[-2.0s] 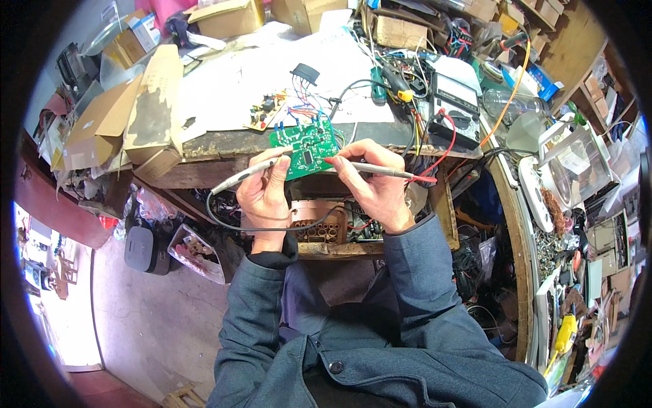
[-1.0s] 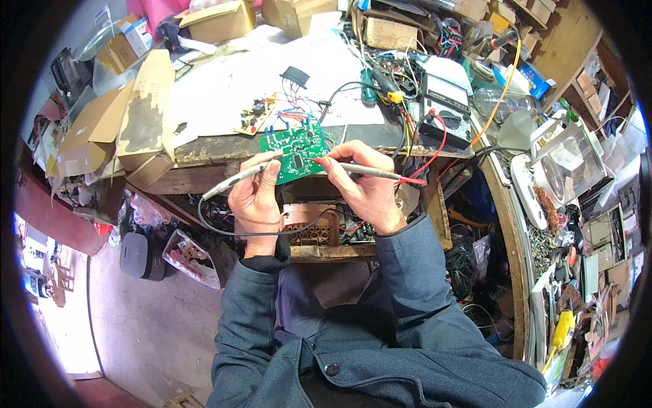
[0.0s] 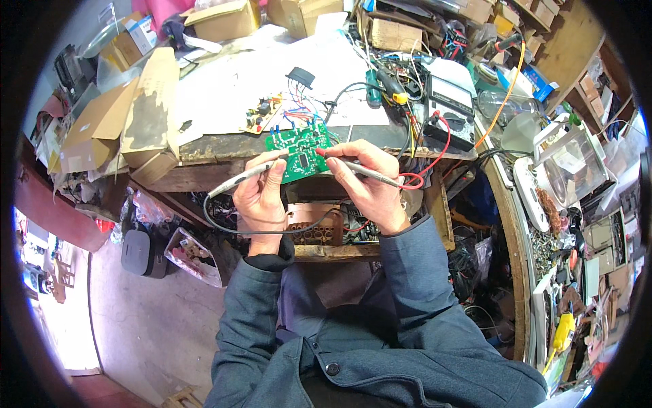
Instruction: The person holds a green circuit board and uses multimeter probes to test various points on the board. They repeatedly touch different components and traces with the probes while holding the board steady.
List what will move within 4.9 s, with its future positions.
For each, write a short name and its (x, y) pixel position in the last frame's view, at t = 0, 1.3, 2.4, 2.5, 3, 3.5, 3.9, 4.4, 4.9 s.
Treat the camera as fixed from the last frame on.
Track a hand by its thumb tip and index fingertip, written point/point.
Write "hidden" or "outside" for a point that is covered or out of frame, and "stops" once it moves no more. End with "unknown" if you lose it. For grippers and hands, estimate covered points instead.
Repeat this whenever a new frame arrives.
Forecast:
grey multimeter probe with black lead: (240, 177) (252, 181) (253, 183) (251, 183) (249, 181) (248, 181) (250, 180) (248, 181) (249, 170)
red-tipped multimeter probe with red lead: (363, 170) (357, 171) (356, 175) (355, 175) (355, 174) (356, 175) (354, 175) (352, 178) (356, 173)
left hand: (279, 162)/(276, 152) (289, 164)/(280, 155) (287, 161)/(281, 151) (283, 161)/(279, 151) (282, 163)/(279, 153) (282, 163)/(280, 153) (282, 162)/(280, 152) (281, 163)/(279, 152) (285, 149)/(279, 138)

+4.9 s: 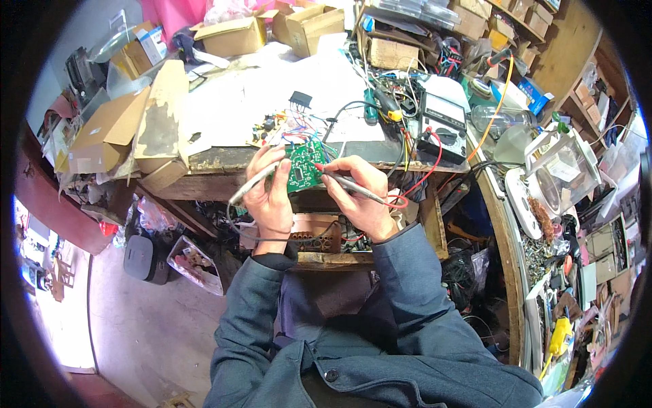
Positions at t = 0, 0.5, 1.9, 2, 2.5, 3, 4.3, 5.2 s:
green circuit board: (300, 166) (306, 166) (308, 169) stops
grey multimeter probe with black lead: (255, 181) (263, 179) (277, 183) (277, 183) (273, 183) (276, 183) (267, 182) (282, 190)
red-tipped multimeter probe with red lead: (352, 186) (365, 194) (359, 187) (360, 187) (358, 187) (366, 178) (357, 186) (363, 173)
left hand: (287, 162)/(282, 152) (294, 161)/(291, 152) (307, 168)/(304, 158) (307, 168)/(304, 158) (304, 168)/(302, 158) (307, 169)/(303, 159) (303, 164)/(297, 155) (309, 174)/(305, 164)
right hand: (327, 176)/(329, 166) (335, 181)/(342, 172) (332, 174)/(339, 169) (332, 174)/(338, 170) (330, 174)/(335, 168) stops

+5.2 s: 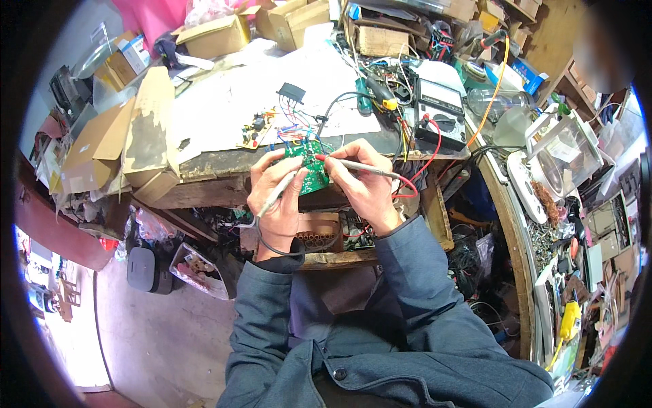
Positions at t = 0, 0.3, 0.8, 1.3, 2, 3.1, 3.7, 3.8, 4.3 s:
grey multimeter probe with black lead: (277, 192) (278, 191) (276, 192) (272, 191) (266, 171) (264, 181) stops
left hand: (304, 172)/(299, 162) (305, 172)/(301, 164) (304, 173)/(299, 162) (302, 172)/(297, 162) (300, 159)/(295, 150) (296, 162)/(290, 153) stops

